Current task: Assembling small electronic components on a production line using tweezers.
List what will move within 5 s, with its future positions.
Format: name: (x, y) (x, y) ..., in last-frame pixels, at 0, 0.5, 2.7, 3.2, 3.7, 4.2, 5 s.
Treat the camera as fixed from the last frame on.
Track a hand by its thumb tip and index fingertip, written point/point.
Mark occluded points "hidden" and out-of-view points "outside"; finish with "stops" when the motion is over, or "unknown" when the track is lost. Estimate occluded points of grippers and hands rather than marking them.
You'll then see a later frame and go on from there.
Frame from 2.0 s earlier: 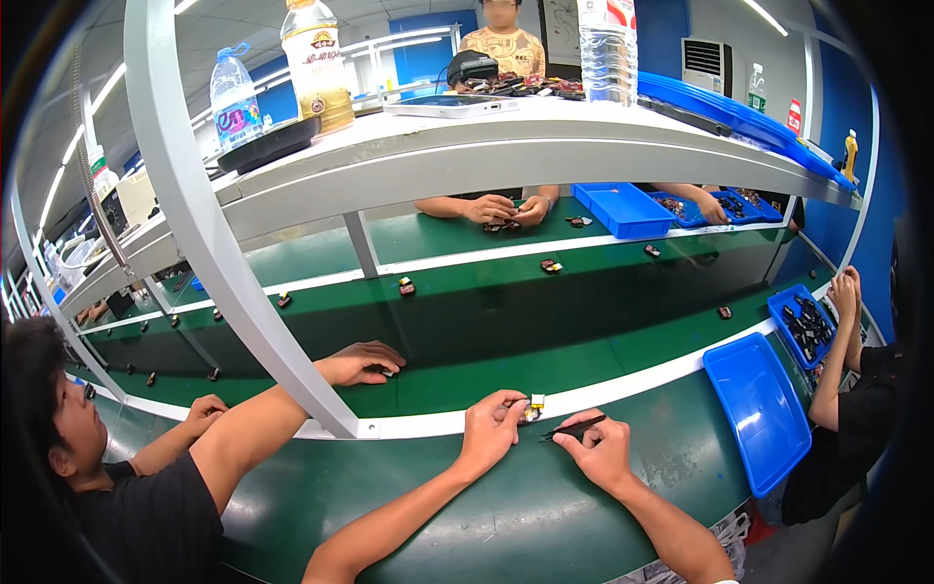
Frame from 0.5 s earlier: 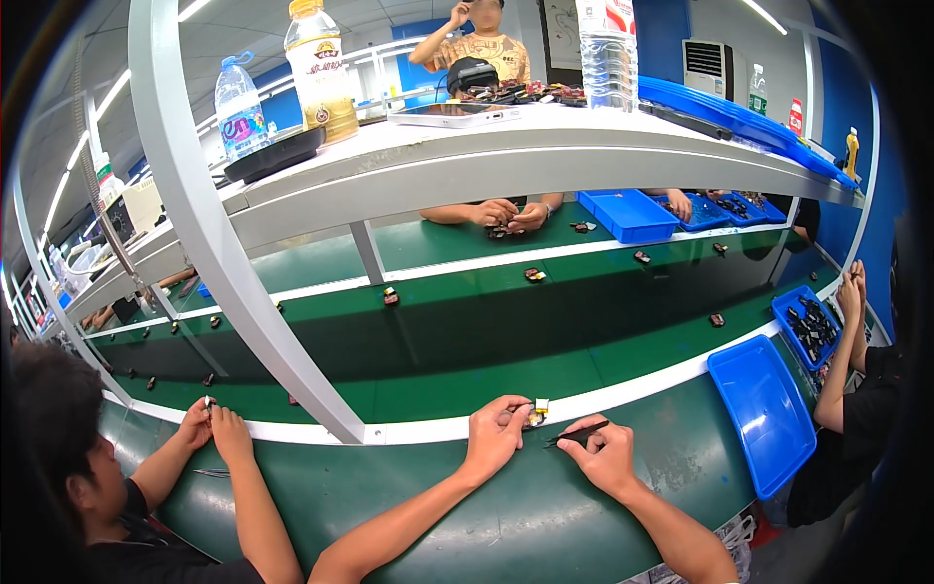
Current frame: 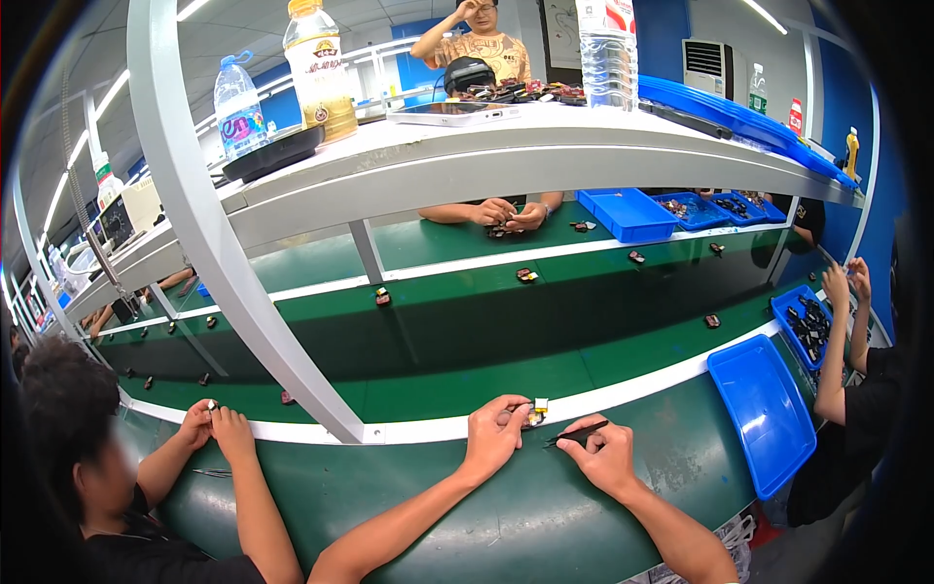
small electronic module with yellow-taped battery: (536, 413) (536, 413) (535, 412) (535, 412) (534, 412) (533, 412) (551, 430)
right hand: (563, 441)/(571, 434) (563, 441)/(571, 435) (562, 441)/(572, 432) (563, 442)/(580, 450) (563, 442)/(587, 456) (563, 442)/(575, 443) (570, 434)/(580, 425)

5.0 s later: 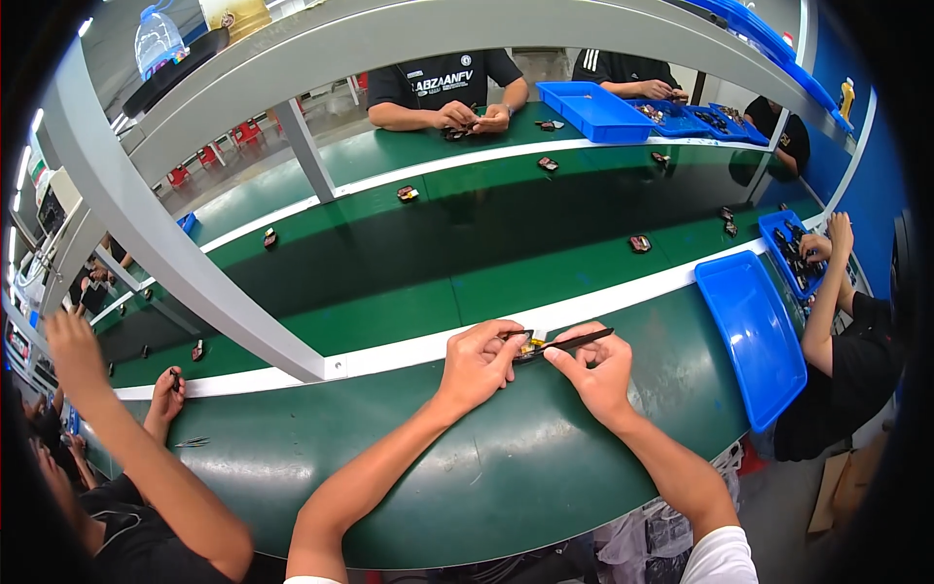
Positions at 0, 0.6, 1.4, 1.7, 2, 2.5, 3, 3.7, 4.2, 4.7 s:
black tweezers: (575, 342) (571, 338) (577, 338) (573, 348) (574, 351) (575, 350) (572, 349) (566, 362) (558, 371) (568, 342)
small electronic module with yellow-taped battery: (530, 346) (532, 344) (535, 346) (532, 345) (533, 345) (533, 343) (532, 347) (533, 347) (527, 347) (442, 258)
left hand: (521, 338)/(522, 331) (522, 343)/(525, 332) (521, 341)/(526, 335) (518, 339)/(525, 335) (520, 338)/(526, 332) (518, 336)/(525, 330) (517, 338)/(524, 333) (524, 343)/(527, 335) (525, 350)/(522, 340) (438, 258)/(428, 261)
right hand: (551, 350)/(561, 340) (549, 348)/(556, 339) (549, 350)/(557, 340) (547, 355)/(556, 348) (548, 354)/(555, 349) (547, 356)/(556, 350) (547, 355)/(556, 346) (544, 364)/(550, 359) (536, 368)/(541, 368) (547, 346)/(555, 338)

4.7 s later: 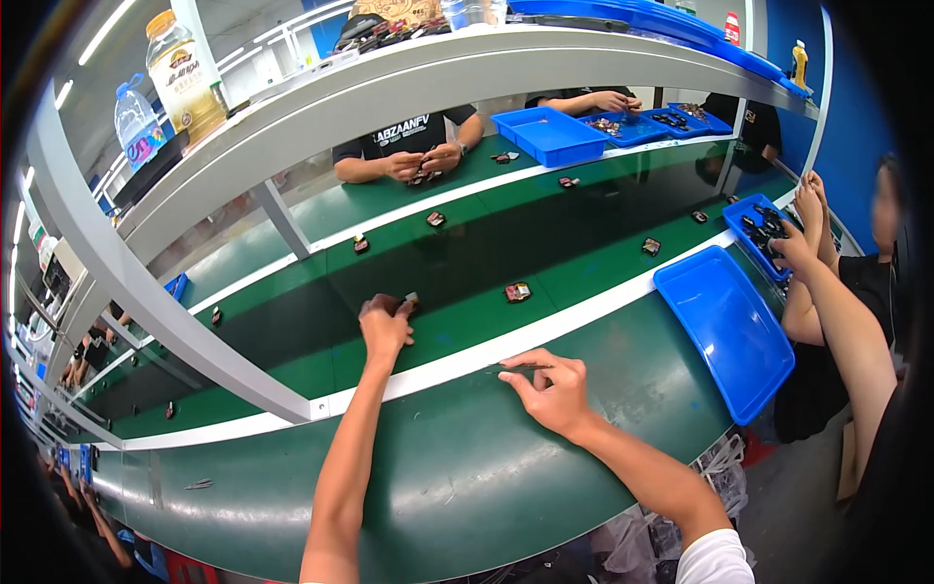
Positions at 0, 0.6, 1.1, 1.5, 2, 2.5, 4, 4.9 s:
black tweezers: (525, 368) (515, 378) (514, 377) (517, 381) (515, 383) (515, 384) (514, 384) (503, 389)
small electronic module with yellow-taped battery: (403, 304) (375, 321) stops
small electronic module with yellow-taped battery: (517, 292) (506, 298) (477, 344) (462, 360) (459, 357) (461, 358) (463, 358) (482, 349)
left hand: (406, 302)/(398, 305) (500, 288)/(489, 294) (478, 328)/(477, 335) (479, 347)/(480, 348) (473, 346)/(477, 348) (473, 347)/(478, 347) (470, 345)/(475, 347) (462, 346)/(469, 348)
right hand: (507, 373)/(512, 366) (498, 385)/(504, 376) (504, 381)/(510, 374) (503, 387)/(510, 381) (504, 390)/(508, 380) (503, 391)/(509, 381) (504, 393)/(508, 384) (491, 399)/(497, 386)

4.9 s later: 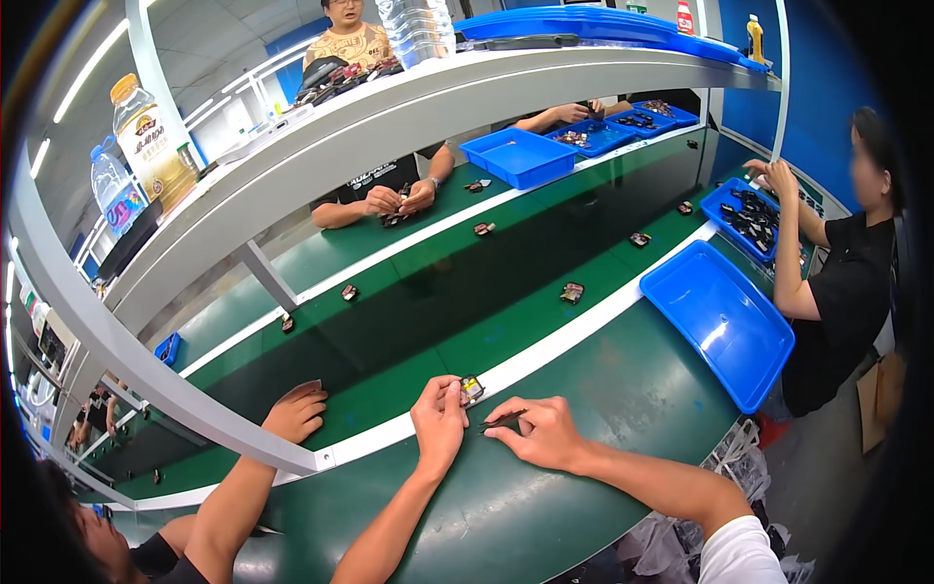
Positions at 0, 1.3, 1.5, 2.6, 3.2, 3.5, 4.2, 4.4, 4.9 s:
black tweezers: (502, 420) (508, 419) (508, 419) (509, 422) (509, 421) (510, 423) (541, 379) (537, 384) (535, 383)
small electronic module with yellow-taped battery: (470, 390) (478, 387) (477, 387) (479, 387) (479, 386) (479, 387) (490, 388) stops
left hand: (457, 382)/(463, 383) (463, 381)/(469, 381) (463, 382)/(469, 381) (465, 382)/(470, 381) (464, 381)/(470, 380) (465, 382)/(471, 381) (478, 382)/(482, 382) stops
right hand: (492, 432)/(496, 418) (496, 429)/(499, 417) (497, 429)/(500, 417) (499, 431)/(503, 418) (498, 429)/(501, 418) (500, 432)/(503, 419) (519, 391)/(527, 382) stops

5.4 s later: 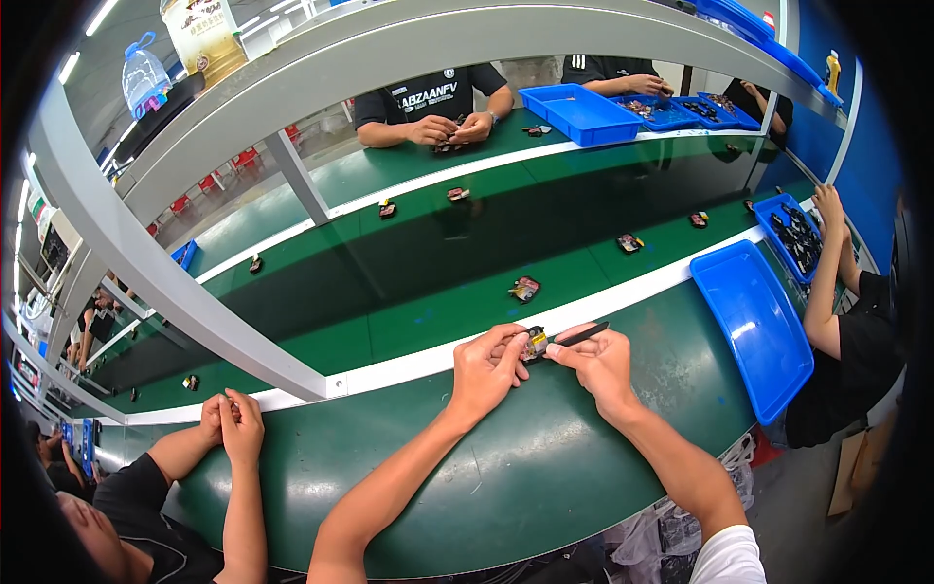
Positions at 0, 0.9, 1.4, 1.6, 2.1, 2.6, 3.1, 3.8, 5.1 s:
black tweezers: (575, 337) (577, 337) (575, 347) (574, 347) (574, 349) (574, 356) (571, 359) (573, 354) (568, 368)
right hand: (552, 350)/(557, 341) (550, 352)/(557, 339) (550, 353)/(555, 349) (549, 355)/(556, 353) (548, 358)/(554, 354) (548, 359)/(555, 353) (548, 360)/(554, 356) (548, 362)/(555, 356) (550, 364)/(556, 364)

